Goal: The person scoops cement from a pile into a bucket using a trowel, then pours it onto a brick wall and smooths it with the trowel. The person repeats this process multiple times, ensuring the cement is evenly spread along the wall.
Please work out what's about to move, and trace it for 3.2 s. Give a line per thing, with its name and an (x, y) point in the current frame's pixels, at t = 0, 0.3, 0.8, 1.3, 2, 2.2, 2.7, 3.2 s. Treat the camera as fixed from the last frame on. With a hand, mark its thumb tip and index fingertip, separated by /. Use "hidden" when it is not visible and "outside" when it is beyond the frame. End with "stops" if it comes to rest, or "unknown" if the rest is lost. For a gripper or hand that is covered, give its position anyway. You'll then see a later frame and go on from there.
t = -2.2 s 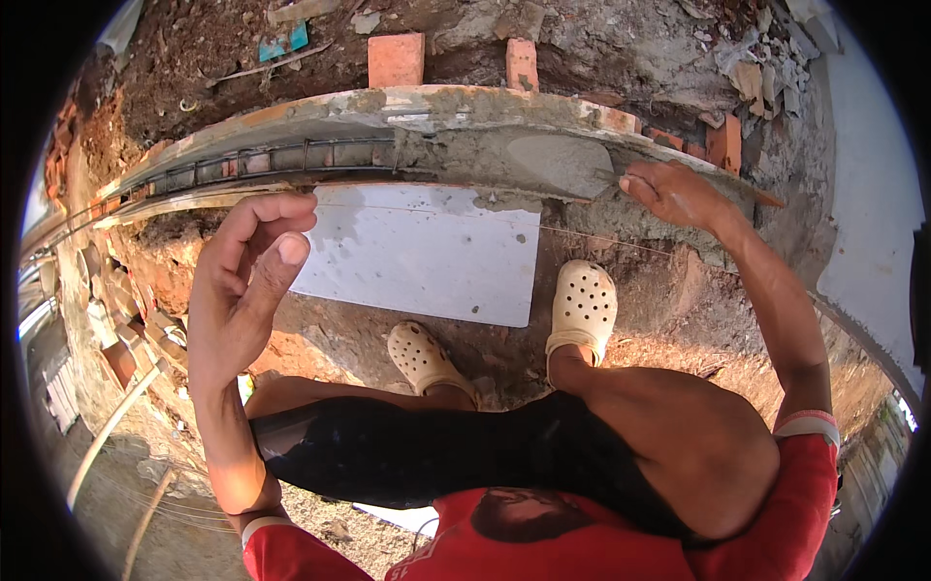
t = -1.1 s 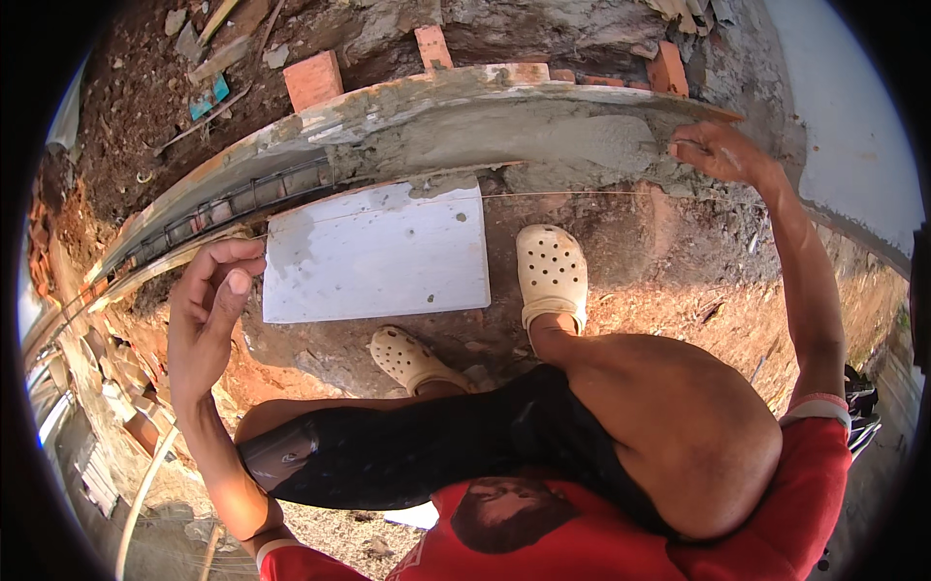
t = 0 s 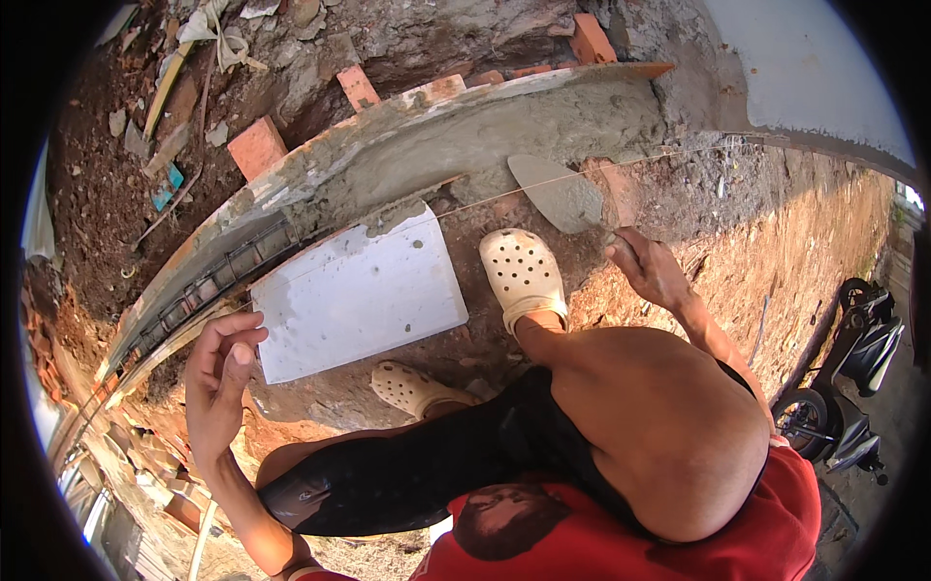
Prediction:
cement trowel with wooden handle: (564, 199) (580, 144) (495, 158) (517, 151) (610, 141) (652, 133) stops
left hand: (246, 347)/(253, 322) (244, 344)/(250, 320) (324, 137)/(318, 109) (354, 114)/(349, 113) (349, 124)/(348, 117) stops
right hand: (610, 248)/(618, 235) (603, 183)/(613, 184) (549, 197)/(558, 193) (562, 178)/(571, 171) (643, 172)/(647, 175) (663, 169)/(668, 184) (676, 170)/(676, 180) (675, 163)/(651, 159)

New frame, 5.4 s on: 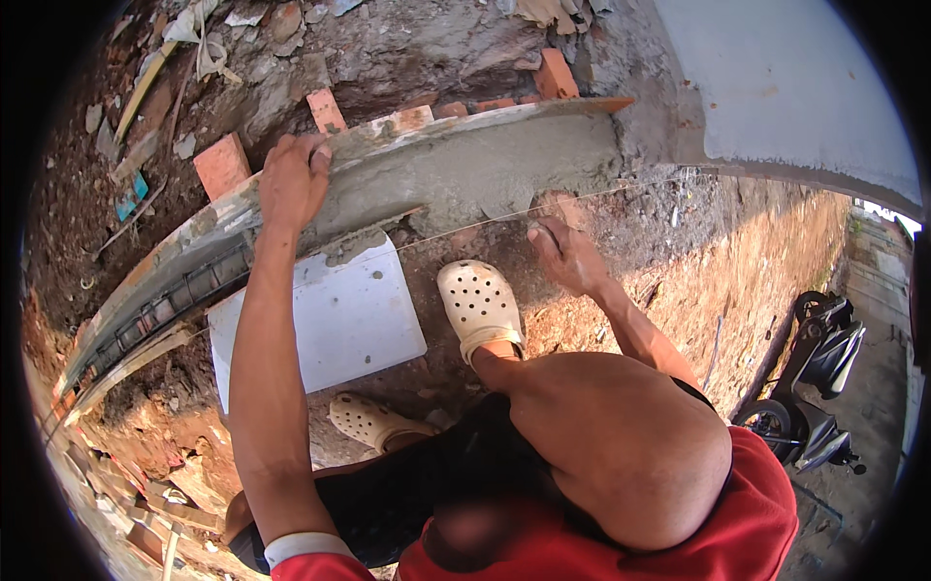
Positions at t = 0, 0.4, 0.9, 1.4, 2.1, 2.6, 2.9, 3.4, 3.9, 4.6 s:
cement trowel with wooden handle: (509, 189) (520, 183) (508, 180) (508, 184) (506, 186) (583, 161) (573, 149) (460, 196) (589, 155) (547, 154)
right hand: (533, 231)/(541, 224) (544, 229)/(552, 227) (539, 238)/(546, 231) (535, 242)/(544, 229) (536, 244)/(544, 227) (586, 198)/(571, 207) (565, 171)/(549, 180) (477, 246)/(473, 264) (583, 170)/(564, 174) (535, 179)/(516, 192)

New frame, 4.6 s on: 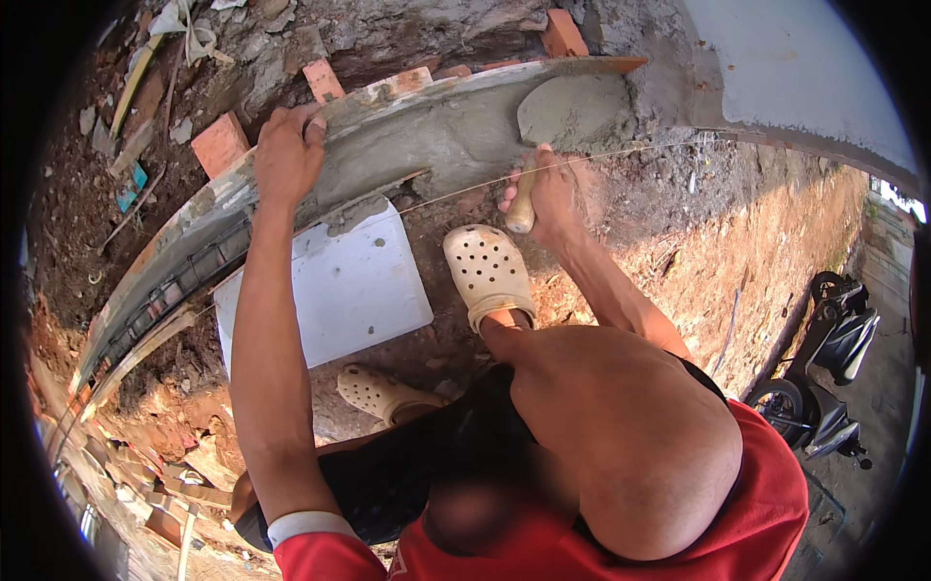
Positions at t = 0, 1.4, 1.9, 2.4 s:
cement trowel with wooden handle: (556, 119) (520, 101) (417, 124) (463, 106)
left hand: (315, 123)/(314, 106) (204, 394)/(177, 331) (212, 401)/(193, 355) (217, 391)/(199, 350)
right hand: (544, 145)/(525, 159) (585, 91)/(587, 81) (468, 100)/(479, 95) (515, 81)/(527, 71)

